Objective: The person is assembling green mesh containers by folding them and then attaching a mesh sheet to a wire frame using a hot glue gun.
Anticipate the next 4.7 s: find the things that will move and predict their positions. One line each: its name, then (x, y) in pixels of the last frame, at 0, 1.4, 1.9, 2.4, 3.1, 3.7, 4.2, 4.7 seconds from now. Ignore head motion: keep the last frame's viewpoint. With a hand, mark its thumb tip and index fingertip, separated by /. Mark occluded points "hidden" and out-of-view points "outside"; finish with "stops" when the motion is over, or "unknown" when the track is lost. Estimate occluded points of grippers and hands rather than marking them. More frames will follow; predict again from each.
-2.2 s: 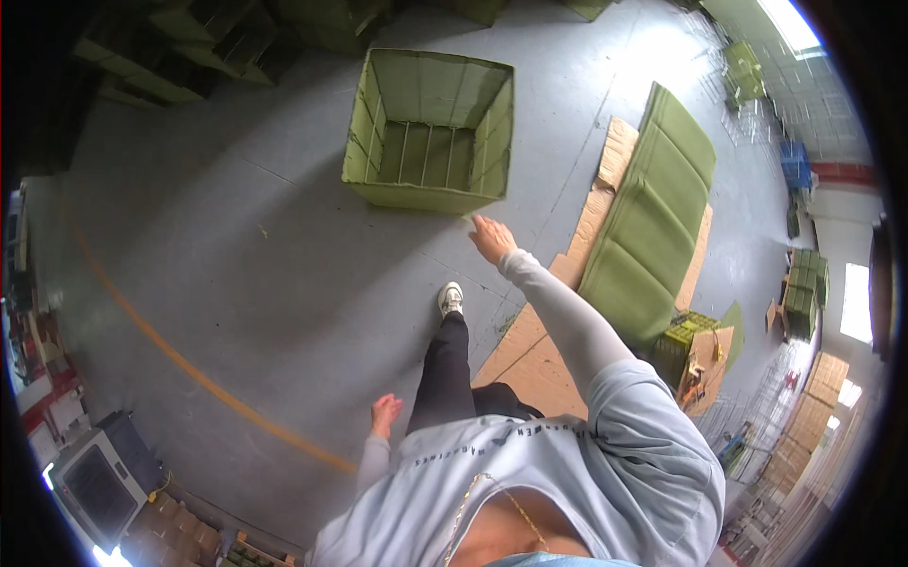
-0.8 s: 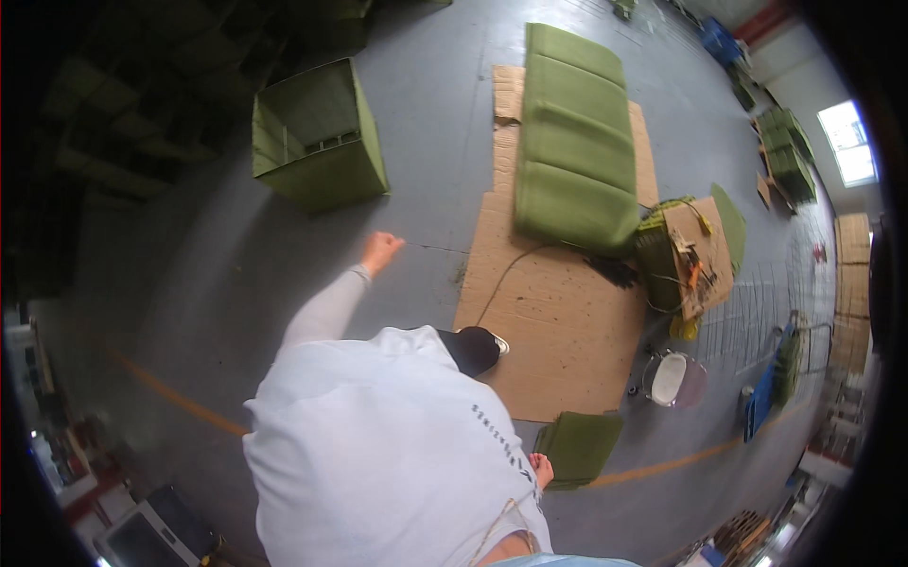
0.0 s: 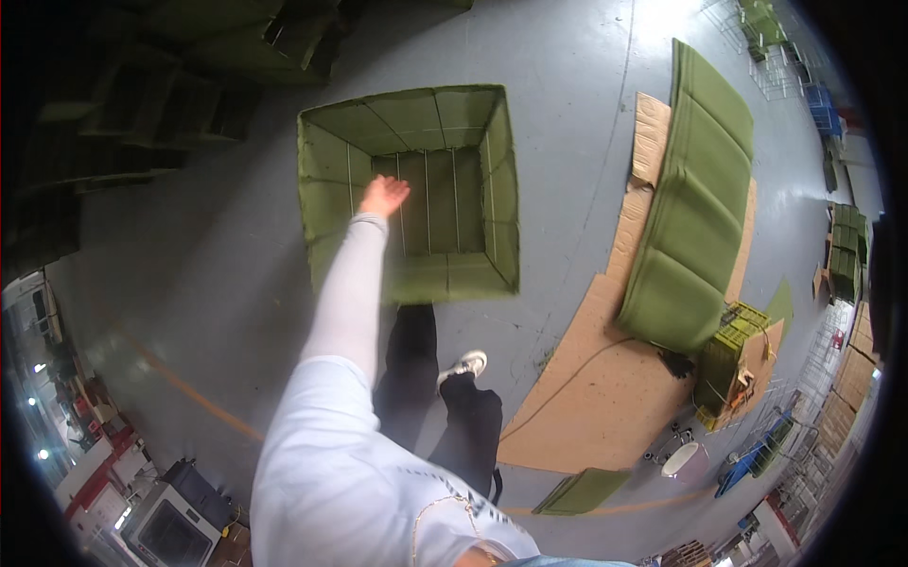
left hand: (379, 174)/(392, 178) (412, 150)/(396, 160) (427, 144)/(421, 148) outside (461, 300)/(437, 295) (583, 562)/(568, 559) (703, 437)/(698, 440) (719, 454)/(717, 451)
right hand: (522, 459)/(515, 465) (570, 388)/(564, 398) (585, 389)/(580, 401) (564, 454)/(562, 467) (561, 460)/(552, 456) outside (569, 510)/(560, 510) (591, 521)/(586, 520)

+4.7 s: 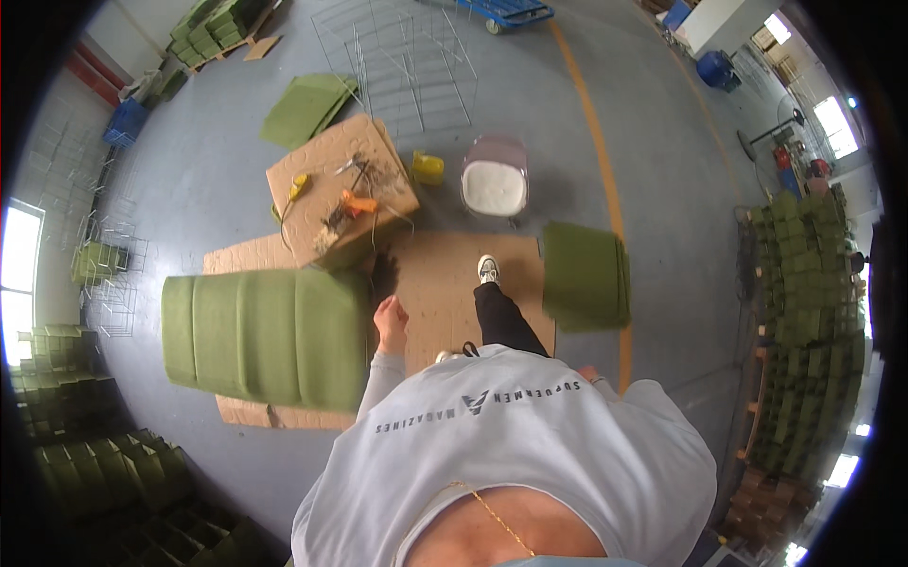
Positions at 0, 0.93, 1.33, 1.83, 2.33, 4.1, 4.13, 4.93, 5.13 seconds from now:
wire frame: (397, 64) (392, 52) (396, 50) (542, 138) (552, 340) (477, 356) stops
left hand: (395, 295)/(395, 296) (398, 22)/(387, 28) (420, 12)/(421, 16) (550, 96)/(549, 104) (561, 291)/(553, 285) (483, 321)/(484, 324) (483, 321)/(484, 326) (492, 334)/(491, 333) (494, 329)/(496, 328)
right hand: (572, 369)/(572, 375) (589, 312)/(595, 317) (529, 326)/(521, 329) (612, 227)/(611, 240) (468, 371)/(466, 359) (418, 232)/(410, 235) (420, 226)/(413, 229) (424, 224)/(426, 221) (396, 275)/(399, 277)

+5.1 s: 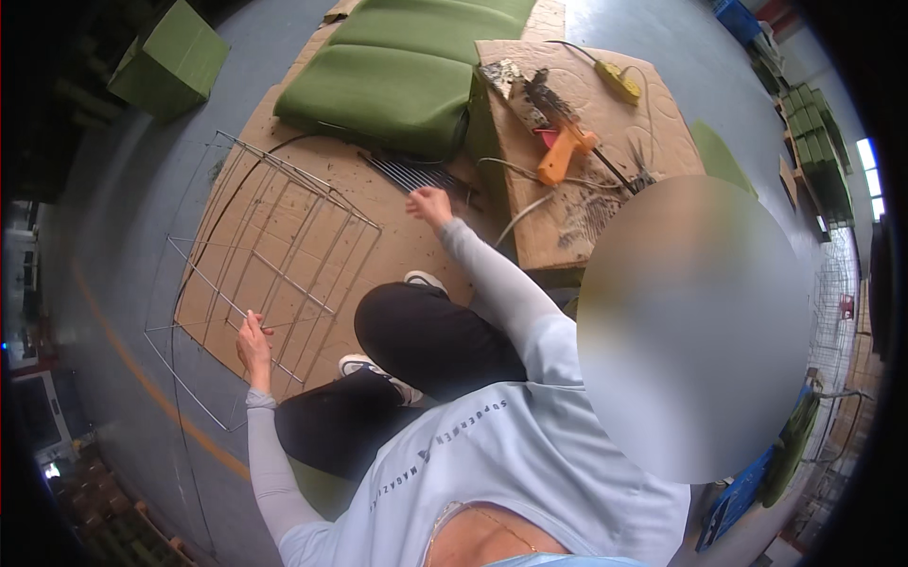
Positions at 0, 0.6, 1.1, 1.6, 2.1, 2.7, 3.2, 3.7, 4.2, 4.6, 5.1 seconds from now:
green mesh sheet: (390, 71) (390, 71) (390, 71) (390, 71) (398, 83) (385, 61) outside (362, 12) (248, 68) (242, 188) (275, 206)
left hand: (248, 313)/(260, 318) (245, 313)/(262, 320) (251, 302)/(266, 311) (250, 321)/(266, 329) (248, 331)/(262, 336) (259, 330)/(271, 334) (230, 276)/(224, 288) outside/(250, 15) (55, 158)/(66, 143) (108, 422)/(100, 409) (104, 365)/(112, 356)
right hand: (415, 195)/(412, 200) (548, 144)/(560, 154) (549, 137)/(575, 146) (437, 140)/(440, 140) (450, 152)/(449, 131) (388, 7)/(390, 10) unknown

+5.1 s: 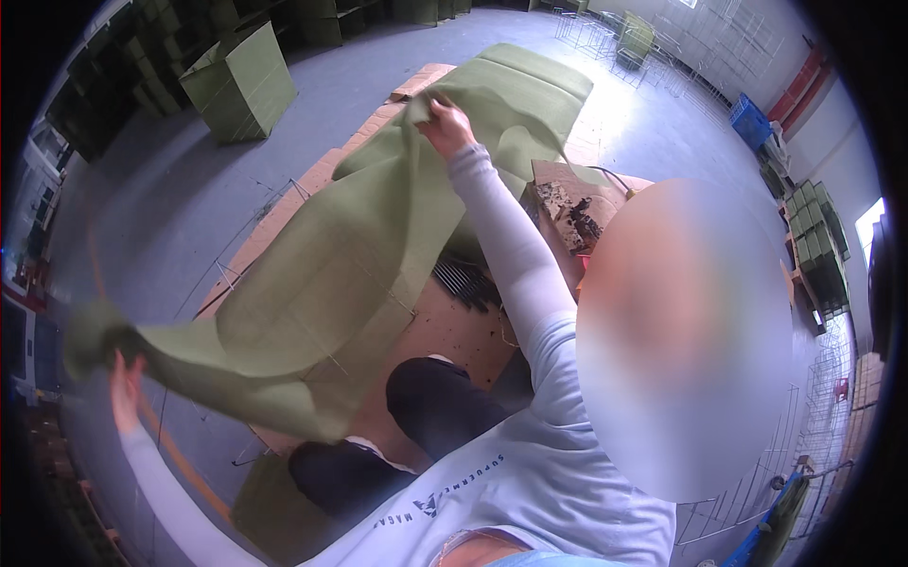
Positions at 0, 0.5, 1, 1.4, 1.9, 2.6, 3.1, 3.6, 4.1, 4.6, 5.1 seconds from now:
green mesh sheet: (333, 269) (278, 152) (291, 254) (298, 261) (277, 326) (259, 350) (230, 316) (183, 269) (224, 344) (244, 337) (180, 270)
left hand: (113, 350)/(122, 345) (136, 290)/(139, 297) (188, 347)/(211, 344) (180, 364)/(185, 364) (180, 404)/(187, 405) (218, 455)/(221, 450) (144, 383)/(145, 375) (144, 389)/(145, 386) (208, 463)/(212, 447) (171, 405)/(175, 403) (139, 415)/(140, 402)
right hand: (433, 100)/(427, 93) (250, 235)/(239, 220) (206, 356)/(205, 351) (268, 406)/(255, 401) (456, 269)/(456, 283) (431, 327)/(433, 319) (314, 189)/(322, 187) (339, 163)/(333, 167) (405, 232)/(400, 227) (347, 214)/(353, 209) (361, 163)/(358, 163)

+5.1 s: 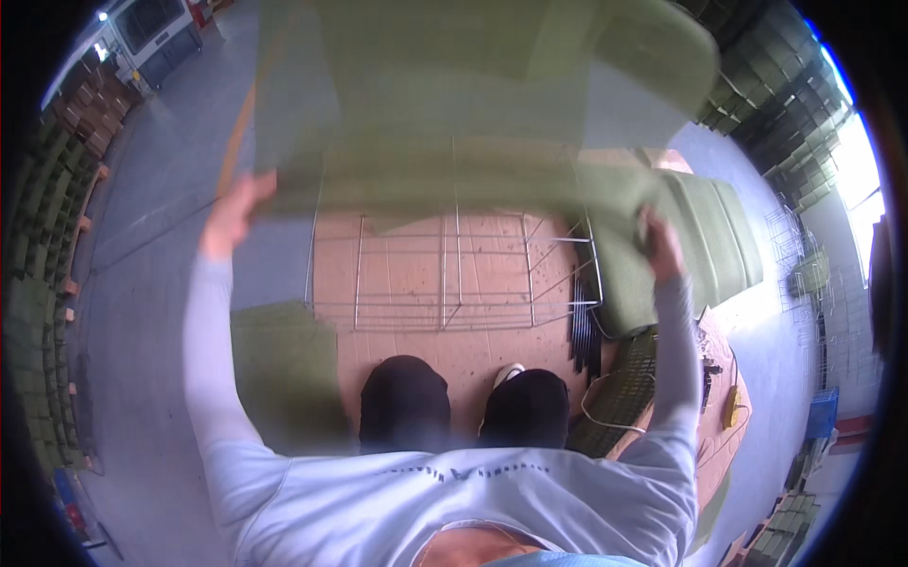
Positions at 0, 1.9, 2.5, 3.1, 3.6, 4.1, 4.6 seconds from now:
green mesh sheet: (454, 113) (454, 228) (446, 230) (460, 249) (459, 250) (455, 237) (434, 234)
left hand: (255, 173)/(265, 163) (291, 255)/(287, 250) (289, 270)/(292, 268) (297, 302)/(296, 303) (294, 297)/(293, 295) (293, 289)/(290, 284) (301, 291)/(300, 287)
right hand: (651, 205)/(643, 200) (611, 296)/(605, 296) (614, 281)/(609, 281) (612, 293)/(608, 294) stops

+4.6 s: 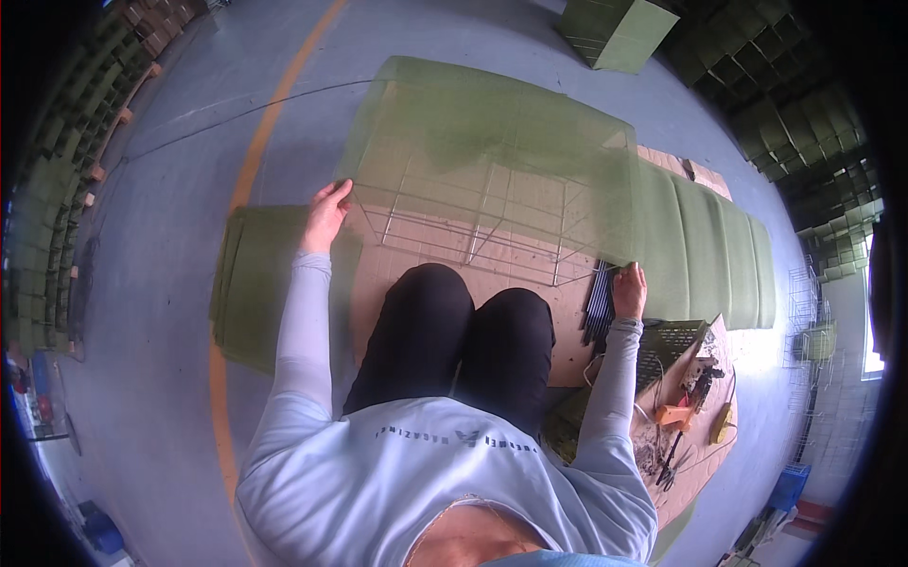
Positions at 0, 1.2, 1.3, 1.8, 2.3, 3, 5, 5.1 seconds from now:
green mesh sheet: (490, 159) (511, 164) (510, 164) (510, 165) (507, 162) (493, 159) (507, 158) (520, 164)
left hand: (347, 183)/(346, 180) (338, 182)/(339, 180) (338, 182)/(339, 180) (336, 184)/(337, 182) (339, 187)/(338, 182) (342, 187)/(340, 183) (443, 218)/(442, 177) (455, 220)/(454, 174)
right hand: (635, 265)/(633, 263) (628, 265)/(629, 265) (629, 265)/(629, 265) (628, 268)/(629, 267) (629, 266)/(629, 265) (549, 248)/(568, 216) (541, 255)/(564, 225) (538, 257)/(564, 226)

